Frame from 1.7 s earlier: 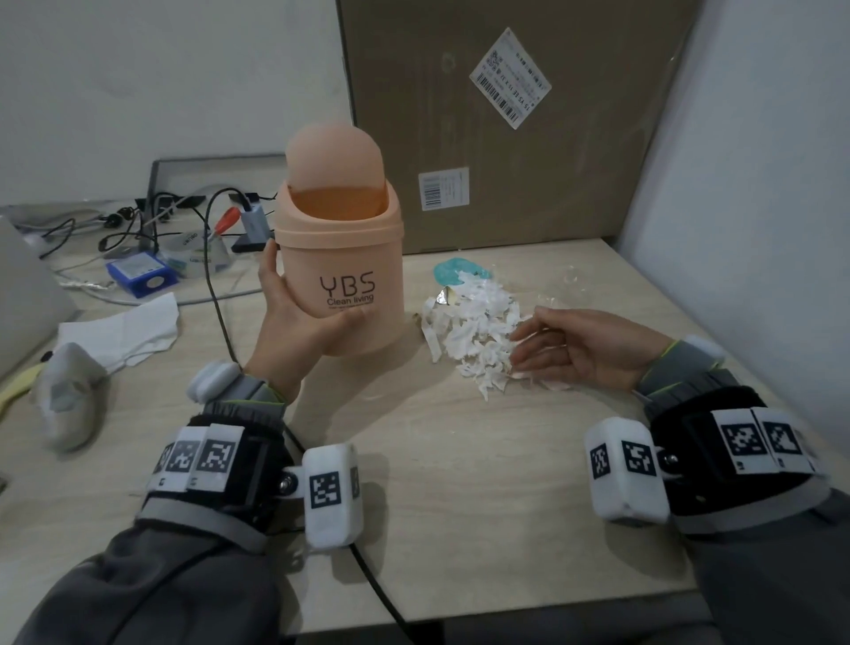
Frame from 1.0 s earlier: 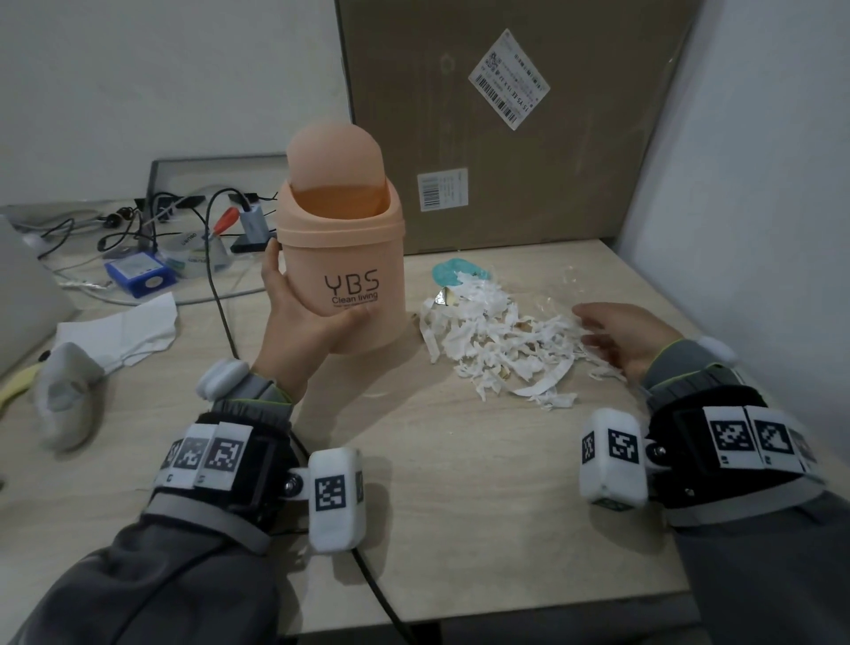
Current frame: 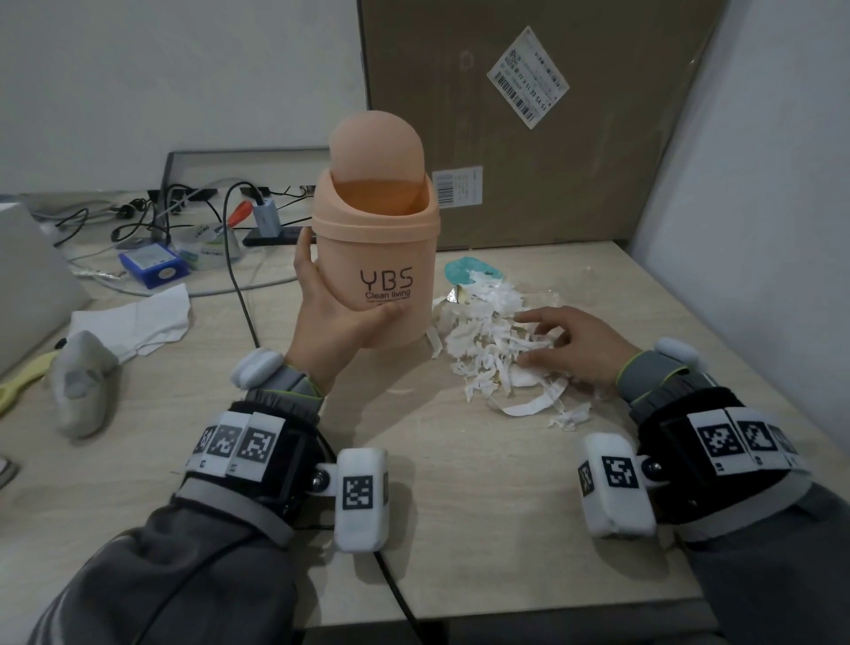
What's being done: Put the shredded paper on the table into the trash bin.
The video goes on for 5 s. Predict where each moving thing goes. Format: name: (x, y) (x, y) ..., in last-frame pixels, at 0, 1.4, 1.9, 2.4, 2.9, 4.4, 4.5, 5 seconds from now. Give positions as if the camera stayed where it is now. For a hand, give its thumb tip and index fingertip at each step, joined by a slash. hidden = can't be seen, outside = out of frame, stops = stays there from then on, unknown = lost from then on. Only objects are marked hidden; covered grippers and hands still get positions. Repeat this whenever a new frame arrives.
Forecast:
peach swing-lid trash bin: (377, 251) (392, 263) (411, 259) (447, 275) (444, 269) (426, 260) (417, 257) (410, 254)
white shredded paper: (497, 342) (501, 335) (507, 332) (515, 336) (518, 344) (495, 350) (493, 342) (501, 324)
left hand: (405, 305)/(306, 230) (411, 316)/(319, 233) (433, 326)/(344, 218) (454, 348)/(385, 224) (454, 346)/(385, 226) (444, 331)/(358, 223) (440, 323)/(346, 225) (440, 315)/(341, 225)
right hand: (515, 355)/(511, 318) (538, 291)/(527, 293) (553, 271)/(565, 251) (520, 279)/(518, 260) (527, 267)/(499, 257) (494, 339)/(494, 329) (483, 353)/(477, 336) (466, 378)/(456, 366)

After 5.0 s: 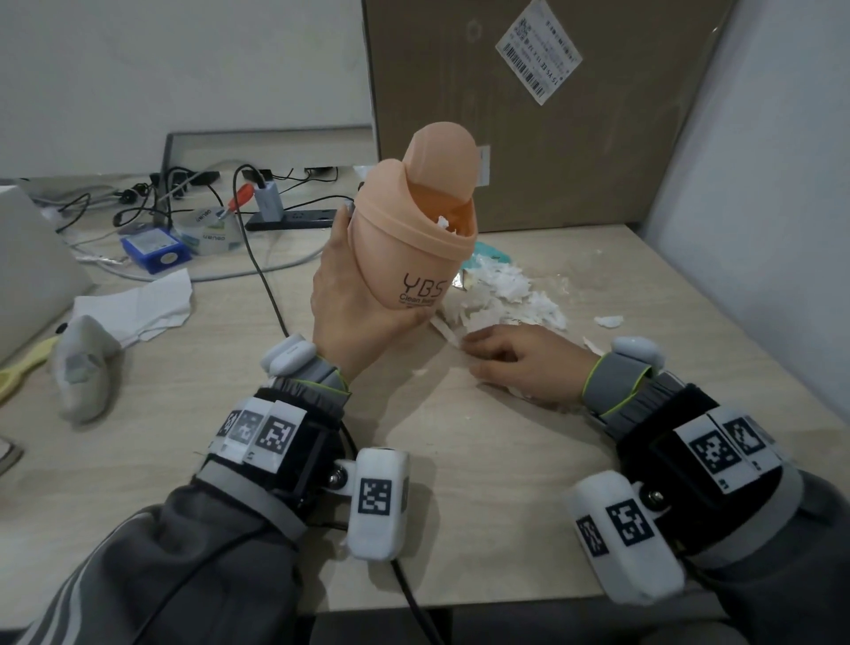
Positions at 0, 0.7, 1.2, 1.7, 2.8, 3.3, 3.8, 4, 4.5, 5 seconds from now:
peach swing-lid trash bin: (413, 235) (408, 237) (411, 237) (414, 238) (452, 251) (461, 259) (460, 257) (457, 256) (462, 261) (464, 264)
white shredded paper: (507, 309) (519, 312) (522, 312) (534, 313) (545, 316) (525, 338) (527, 336) (531, 336) (529, 347) (524, 351)
left hand: (444, 299)/(342, 206) (446, 298)/(342, 208) (444, 299)/(341, 207) (444, 302)/(344, 207) (460, 328)/(386, 209) (464, 338)/(402, 211) (465, 336)/(401, 211) (464, 334)/(397, 210) (468, 341)/(405, 212) (468, 340)/(407, 215)
right hand: (471, 364)/(461, 352) (526, 300)/(542, 276) (542, 298)/(544, 299) (587, 251)/(577, 249) (549, 242)/(557, 238) (508, 270)/(485, 262) (511, 263)/(502, 268) (520, 265)/(491, 279) (503, 278)/(525, 267) (502, 282)/(495, 301)

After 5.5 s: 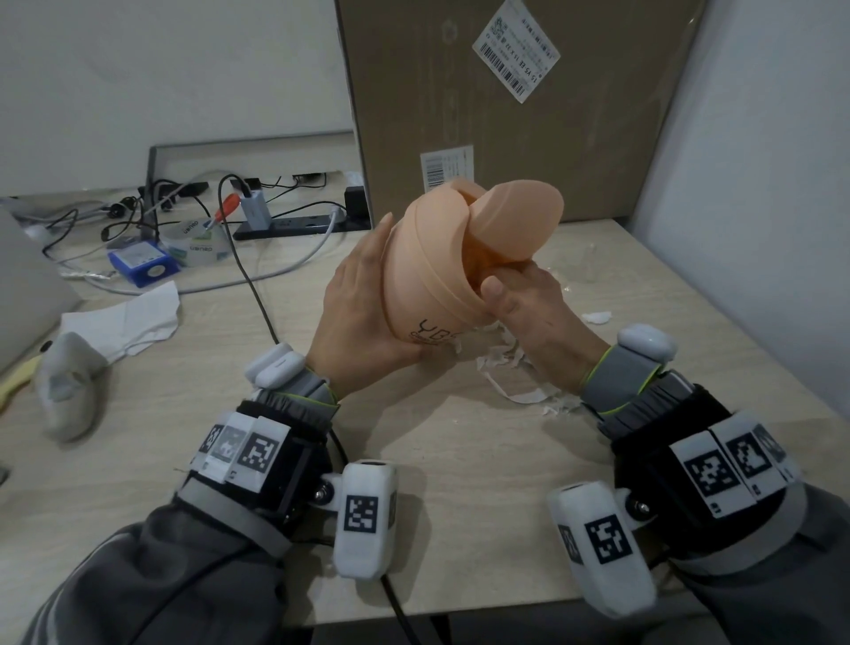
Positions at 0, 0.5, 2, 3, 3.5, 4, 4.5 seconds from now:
peach swing-lid trash bin: (445, 263) (441, 259) (375, 242) (364, 237) (364, 242) (367, 245) (375, 249)
white shredded paper: (505, 356) (505, 356) (506, 317) (502, 287) (503, 302) (493, 299) (492, 302)
left hand: (447, 340)/(385, 218) (449, 336)/(379, 217) (409, 299)/(306, 220) (401, 286)/(296, 223) (401, 291)/(298, 224) (404, 293)/(302, 226) (411, 297)/(306, 224)
right hand: (479, 268)/(446, 278) (487, 268)/(471, 308) (545, 299)/(552, 382) (473, 282)/(449, 299) (588, 276)/(601, 274) (500, 336)/(523, 290) (527, 310)/(527, 309)

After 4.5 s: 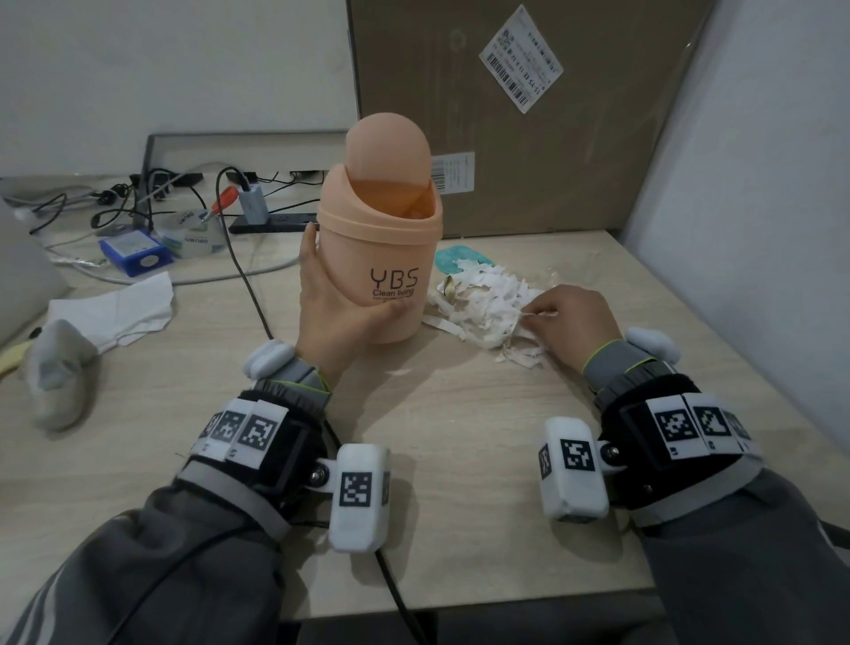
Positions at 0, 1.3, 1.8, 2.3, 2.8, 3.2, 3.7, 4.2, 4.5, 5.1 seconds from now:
peach swing-lid trash bin: (379, 249) (385, 253) (390, 255) (391, 256) (402, 249) (413, 246) (440, 258) (444, 261) (436, 255) (436, 255)
white shredded paper: (489, 306) (496, 305) (497, 303) (490, 304) (502, 306) (516, 299) (517, 294) (497, 323) (502, 308) (499, 300)
left hand: (413, 297)/(310, 221) (414, 304)/(318, 221) (416, 308)/(326, 221) (416, 308)/(328, 219) (421, 309)/(335, 218) (430, 317)/(345, 216) (443, 334)/(382, 213) (447, 339)/(387, 217) (443, 333)/(374, 217) (445, 329)/(373, 215)
right hand: (523, 315)/(524, 314) (528, 300)/(536, 293) (546, 299)/(528, 290) (530, 316)/(521, 300) (530, 303)/(536, 293) (545, 259)/(555, 252) (514, 249)/(532, 255) (491, 272)/(469, 277) (536, 246)/(498, 237) (500, 260)/(503, 254)

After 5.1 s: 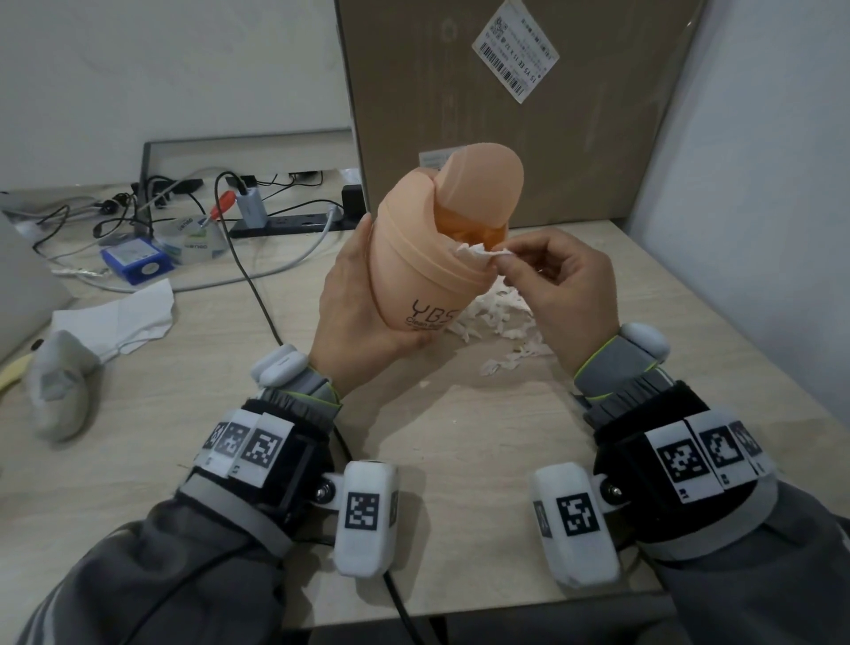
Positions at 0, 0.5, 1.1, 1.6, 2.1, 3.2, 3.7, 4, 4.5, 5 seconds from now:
peach swing-lid trash bin: (432, 251) (441, 256) (412, 242) (397, 239) (398, 241) (440, 258) (432, 252) (430, 250) (419, 246) (376, 244)
white shredded paper: (498, 295) (499, 325) (491, 303) (491, 303) (486, 299) (495, 301) (498, 305) (488, 309) (488, 309) (488, 287)
left hand: (444, 327)/(367, 214) (448, 333)/(379, 216) (438, 309)/(342, 213) (432, 298)/(325, 212) (431, 301)/(326, 214) (443, 334)/(381, 214) (444, 327)/(369, 214) (442, 325)/(365, 213) (440, 316)/(349, 216) (413, 293)/(306, 220)
right hand: (497, 254)/(499, 248) (514, 238)/(464, 260) (553, 247)/(530, 294) (534, 281)/(522, 298) (495, 342)/(513, 318) (485, 266)/(494, 256) (531, 232)/(476, 243) (510, 244)/(468, 251) (530, 240)/(502, 286) (467, 318)/(464, 330)

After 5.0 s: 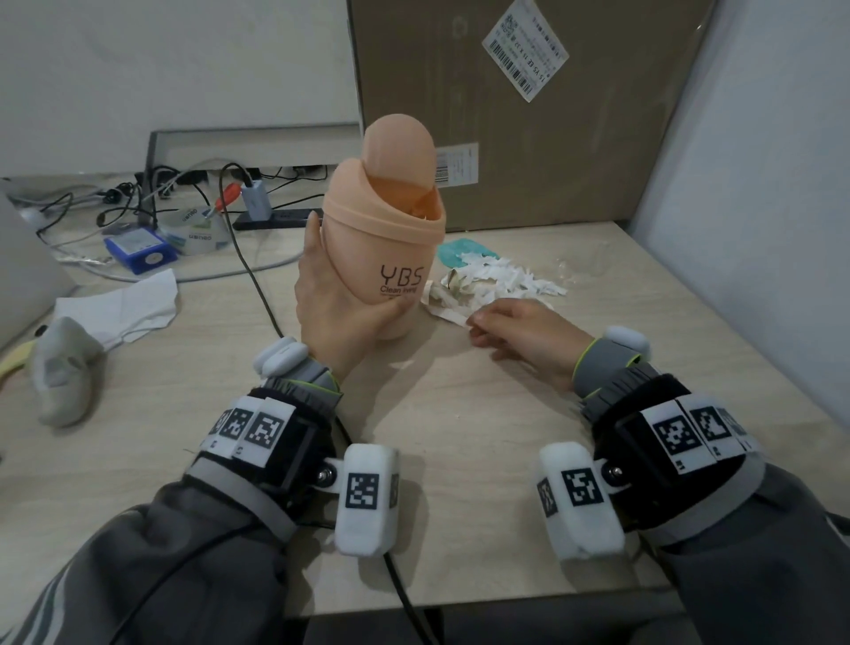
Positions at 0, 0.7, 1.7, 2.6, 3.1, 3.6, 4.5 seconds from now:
peach swing-lid trash bin: (382, 238) (372, 236) (424, 242) (431, 246) (422, 239) (430, 244) (445, 250)
white shredded paper: (494, 283) (490, 281) (497, 286) (490, 288) (491, 286) (484, 303) (497, 308)
left hand: (418, 287)/(313, 212) (409, 287)/(304, 214) (433, 314)/(358, 207) (441, 317)/(372, 209) (436, 310)/(351, 208) (443, 316)/(366, 209) (444, 333)/(384, 209)
right hand: (471, 315)/(468, 326) (454, 328)/(445, 326) (517, 237)/(509, 225) (492, 243)/(470, 262) (471, 246)/(479, 225) (480, 248)/(463, 250) (477, 239)/(483, 286)

